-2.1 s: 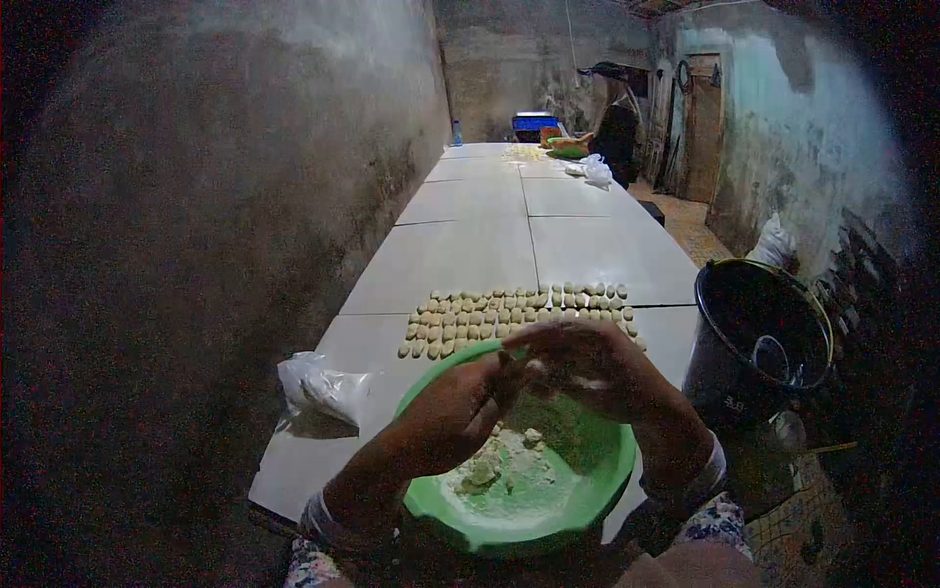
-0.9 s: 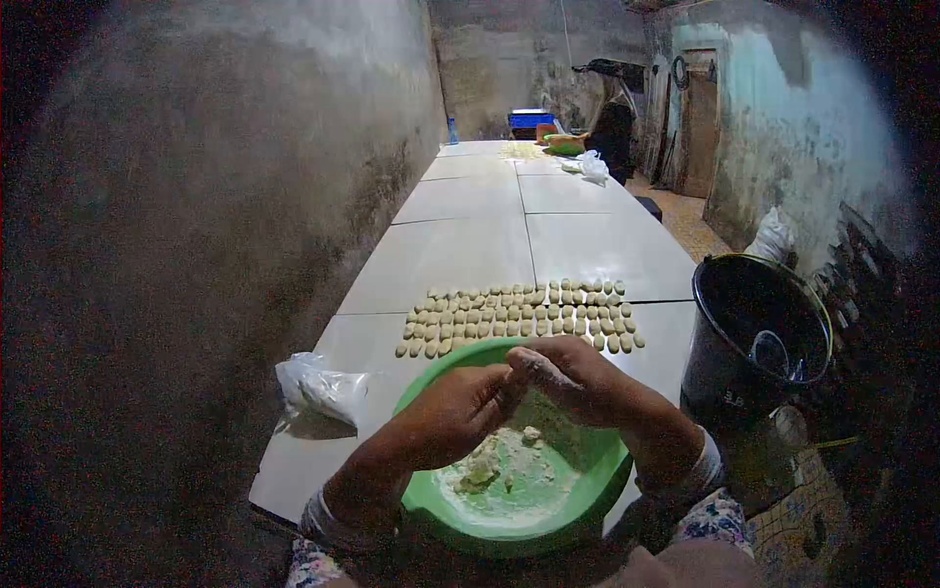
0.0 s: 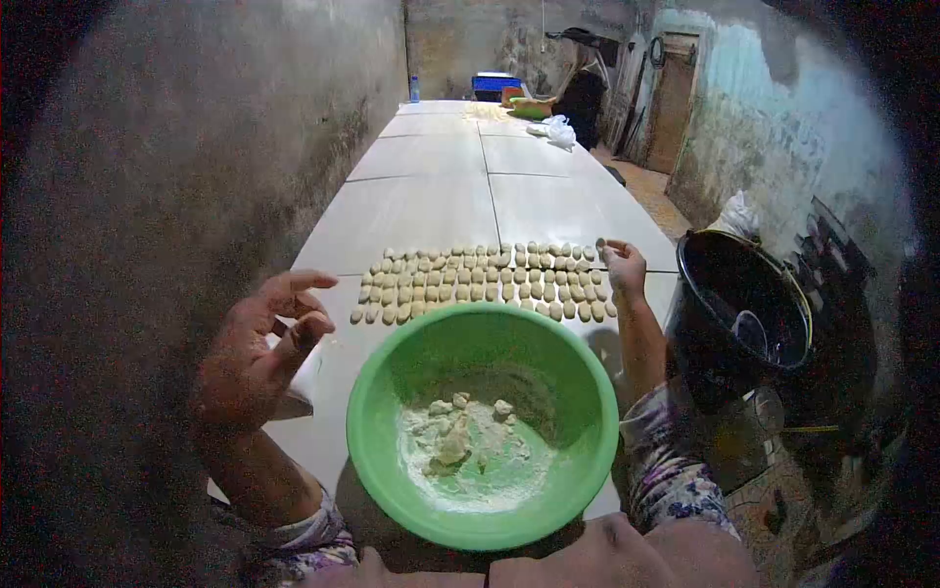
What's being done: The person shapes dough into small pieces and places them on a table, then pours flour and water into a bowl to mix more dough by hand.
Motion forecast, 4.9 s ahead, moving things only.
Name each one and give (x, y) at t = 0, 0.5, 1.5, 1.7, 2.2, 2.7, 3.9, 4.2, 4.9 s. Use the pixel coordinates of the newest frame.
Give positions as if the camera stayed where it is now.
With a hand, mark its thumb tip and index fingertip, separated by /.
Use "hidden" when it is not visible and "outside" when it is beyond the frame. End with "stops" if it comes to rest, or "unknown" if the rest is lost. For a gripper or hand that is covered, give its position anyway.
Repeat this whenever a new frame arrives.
small oval dough piece: (601, 244) (607, 280) stops
large ragged dough lump: (452, 444) (452, 444) (452, 444) (441, 440) (434, 403) hidden (473, 357) (467, 350) (496, 348)
left hand: (331, 319)/(330, 285) (299, 304)/(302, 277) (319, 312)/(319, 287) (359, 331)/(350, 301) (419, 374)/(415, 334) (456, 369)/(444, 334) (497, 363)/(510, 358) (488, 353)/(500, 376) (503, 378)/(503, 367)
right hand: (603, 240)/(607, 237) (613, 273)/(617, 273) (494, 308)/(485, 291) (452, 435)/(441, 424) (456, 407)/(436, 393) (473, 392)/(453, 375) (515, 369)/(500, 334) (521, 378)/(502, 329) (557, 345)/(526, 297)

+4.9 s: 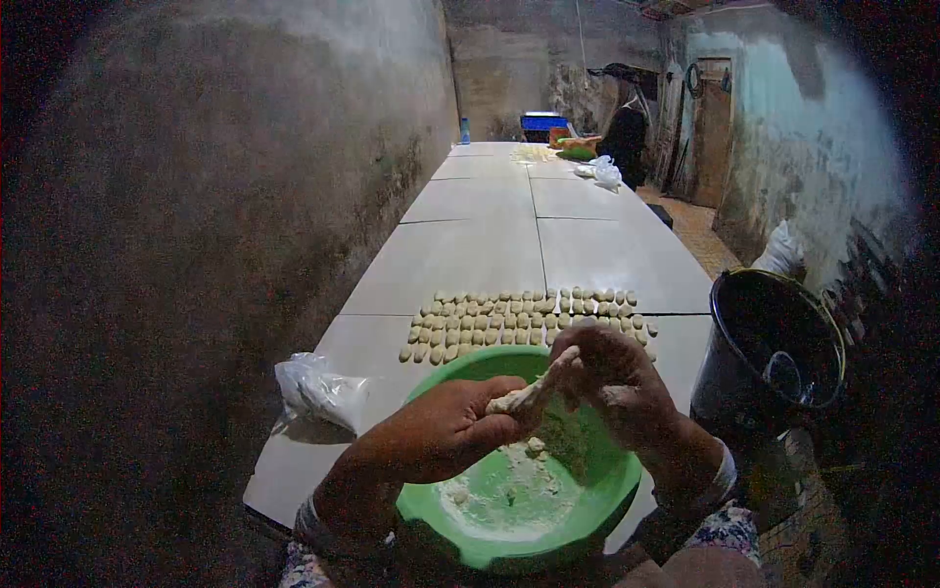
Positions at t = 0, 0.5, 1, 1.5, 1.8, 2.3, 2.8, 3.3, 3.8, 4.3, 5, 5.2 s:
large ragged dough lump: (526, 391) (533, 482) stops
small oval dough piece: hidden hidden hidden (538, 383) (529, 392) (531, 376) (557, 390) (581, 403) (537, 417) (490, 429) hidden hidden
left hand: (524, 418)/(530, 408) (534, 494)/(543, 455) (541, 420)/(534, 343) (529, 396)/(528, 375) (541, 400)/(511, 375) (527, 381)/(535, 385) (529, 423)/(514, 431) (532, 420)/(515, 389) (463, 325)/(522, 328) (441, 346)/(524, 343) (422, 331)/(478, 353) (538, 403)/(561, 405)
right hand: (575, 391)/(552, 346) (599, 331)/(570, 329) (538, 385)/(547, 363) (579, 347)/(551, 345) (546, 384)/(543, 377) (543, 411)/(538, 358) (619, 316)/(620, 307) (563, 407)/(571, 386) (513, 438)/(515, 417) (513, 476)/(502, 442) (522, 498)/(500, 401) (537, 476)/(527, 364)

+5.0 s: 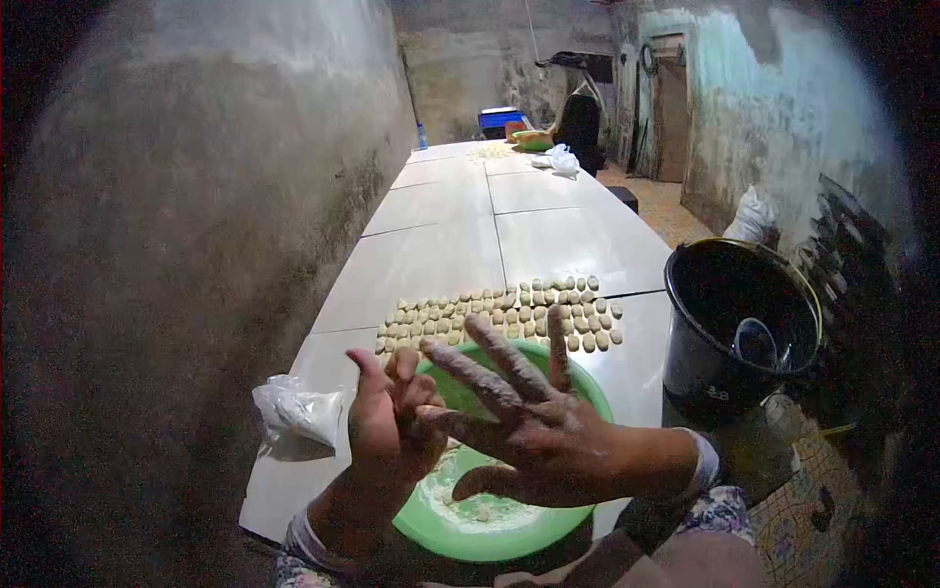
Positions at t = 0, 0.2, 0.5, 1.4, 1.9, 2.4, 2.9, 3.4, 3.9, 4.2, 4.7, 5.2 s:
small oval dough piece: hidden hidden hidden hidden hidden hidden (506, 364) (493, 365) (477, 367) (471, 368) (460, 369) (461, 356)
left hand: (362, 344)/(413, 358) (466, 400)/(496, 400) (433, 377)/(441, 286) (399, 347)/(440, 290) (355, 354)/(445, 276) (387, 315)/(473, 249) (410, 325)/(502, 318) (401, 321)/(486, 326) (481, 374)/(491, 361) (460, 384)/(484, 366) (457, 383)/(469, 373) (469, 366)/(476, 361)
right hand: (464, 492)/(427, 402) (465, 470)/(434, 365) (420, 466)/(409, 337) (421, 361)/(440, 280) (423, 315)/(439, 240) (447, 316)/(447, 234) (499, 286)/(498, 253) (515, 393)/(493, 360) (493, 378)/(494, 350) (493, 388)/(481, 352) (479, 355)/(470, 350) (483, 368)/(475, 354)

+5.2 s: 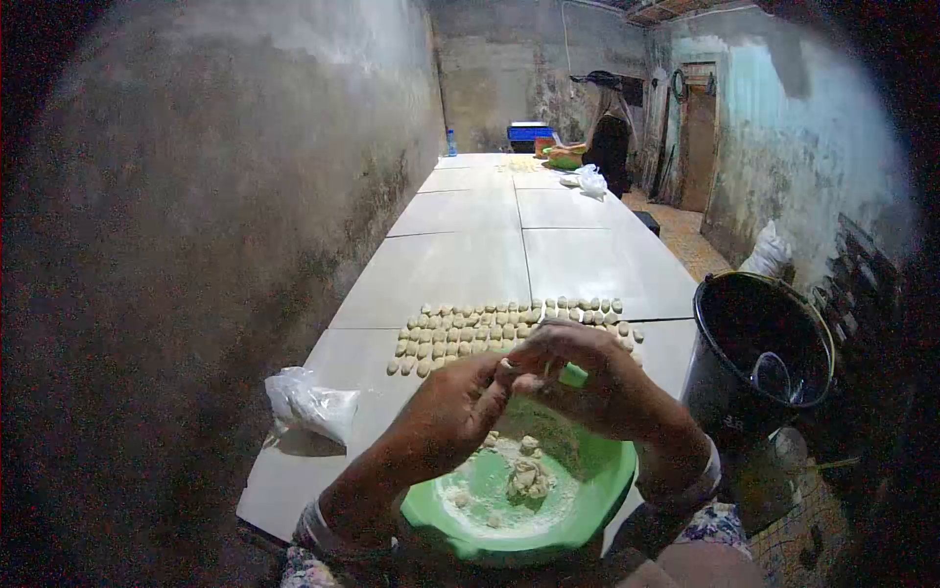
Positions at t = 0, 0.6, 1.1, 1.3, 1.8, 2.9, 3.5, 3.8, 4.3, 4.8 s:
small oval dough piece: (507, 366) (506, 378) (521, 369) (519, 374) (518, 381) (516, 387) (508, 477) stops
left hand: (518, 377)/(519, 372) (520, 391)/(499, 392) (522, 399)/(505, 377) (523, 389)/(509, 383) (519, 383)/(532, 405) (514, 386)/(515, 418) (506, 468)/(487, 478) (498, 474)/(483, 485) (496, 476)/(485, 479) (493, 483)/(487, 479)
right hand: (528, 379)/(522, 366) (521, 368)/(539, 368) (518, 371)/(503, 383) (527, 364)/(515, 374) (518, 368)/(518, 390) (523, 367)/(514, 387) (529, 469)/(526, 465) (512, 485)/(515, 476) (508, 479)/(513, 470) (504, 468)/(515, 467)

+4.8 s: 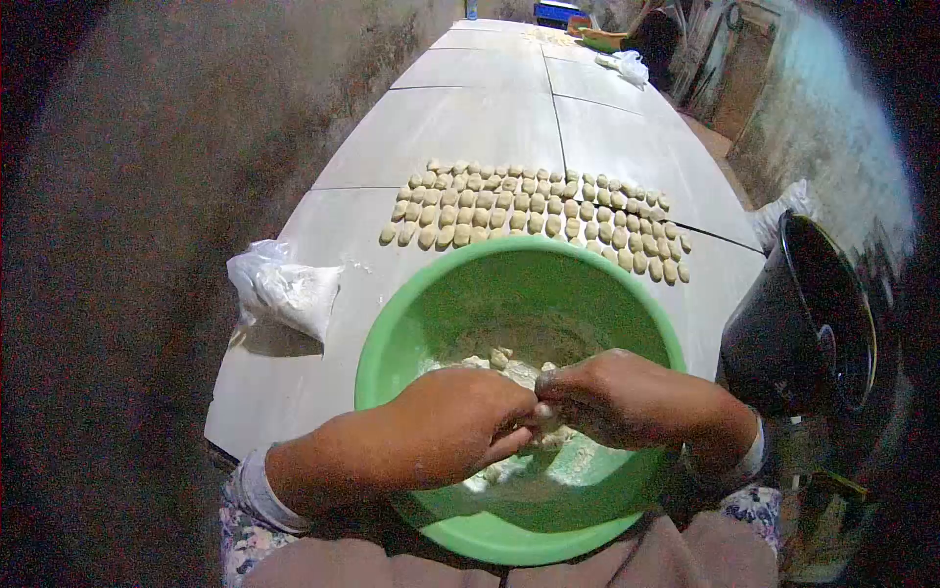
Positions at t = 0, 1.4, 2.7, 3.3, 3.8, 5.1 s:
small oval dough piece: (540, 412) hidden (678, 211) stops
left hand: (526, 434)/(515, 421) (525, 414)/(519, 407) (462, 310)/(460, 274) (460, 314)/(455, 276) (456, 317)/(450, 281) (385, 284)/(488, 302)
right hand: (545, 414)/(555, 406) (553, 396)/(544, 386) (677, 199)/(684, 201) (659, 153)/(662, 150) (505, 364)/(494, 353) (480, 415)/(437, 392)

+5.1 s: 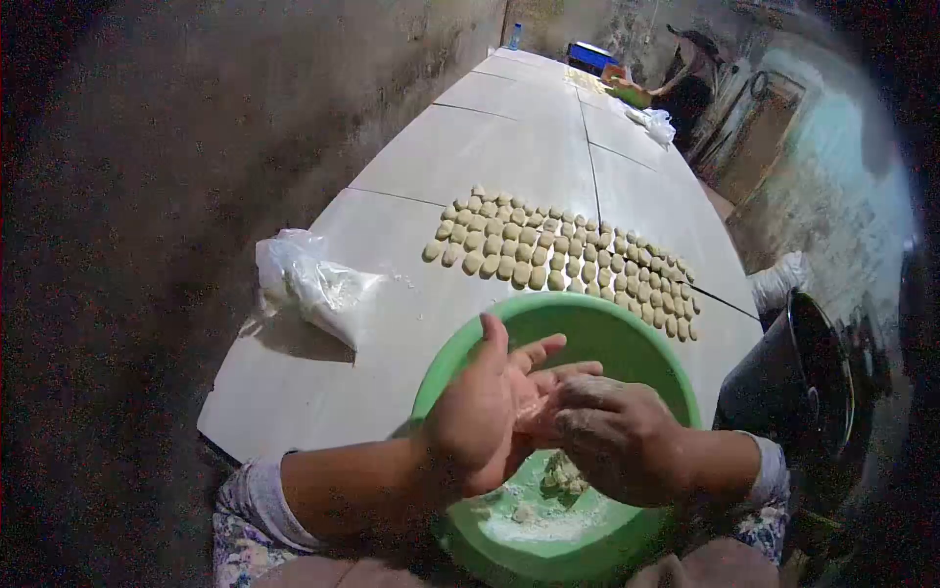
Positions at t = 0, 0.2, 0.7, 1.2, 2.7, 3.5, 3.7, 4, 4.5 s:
small floury dough piece: hidden hidden hidden (524, 420) (592, 416) (600, 425) hidden hidden hidden
left hand: (487, 310)/(573, 342) (498, 315)/(579, 349) (527, 323)/(592, 375) (511, 314)/(592, 361) (602, 429)/(615, 420) (601, 430)/(622, 423) (601, 427)/(606, 427) (604, 420)/(603, 427) (614, 416)/(623, 405)
right hand: (565, 445)/(534, 422) (547, 445)/(521, 414) (543, 461)/(522, 441) (586, 431)/(564, 394) (611, 432)/(617, 382) (619, 423)/(612, 377) (621, 425)/(615, 393) (611, 431)/(607, 411) (616, 425)/(599, 407)

